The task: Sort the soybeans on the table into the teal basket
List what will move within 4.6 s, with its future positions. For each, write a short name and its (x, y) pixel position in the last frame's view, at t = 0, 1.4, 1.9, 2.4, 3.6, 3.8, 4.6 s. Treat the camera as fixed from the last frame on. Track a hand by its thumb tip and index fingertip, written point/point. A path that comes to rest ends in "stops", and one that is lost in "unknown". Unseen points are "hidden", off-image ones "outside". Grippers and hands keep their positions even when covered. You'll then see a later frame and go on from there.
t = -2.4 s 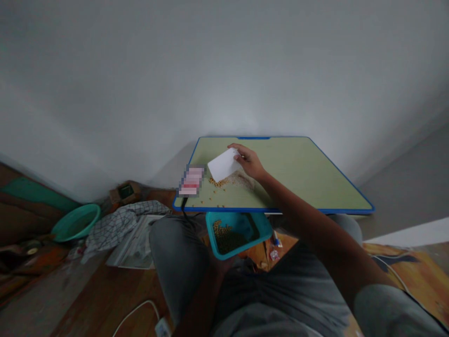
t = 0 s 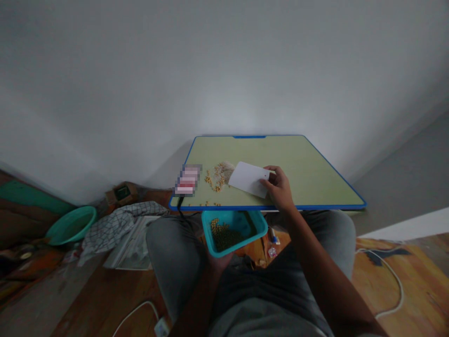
white plastic scraper: (249, 179) (250, 180) (248, 180) (241, 188) stops
right hand: (259, 182)/(265, 171) (259, 182)/(263, 171) (258, 183)/(262, 172) (253, 189)/(254, 178) stops

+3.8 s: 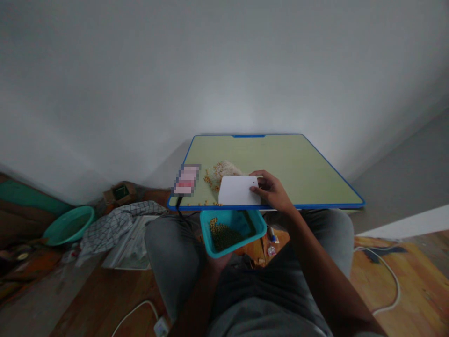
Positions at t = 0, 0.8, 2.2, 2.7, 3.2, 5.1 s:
right hand: (250, 189)/(250, 178) (250, 189)/(251, 179) (251, 189)/(252, 178) (249, 186)/(250, 175) (246, 181)/(245, 170) (245, 183)/(245, 172)

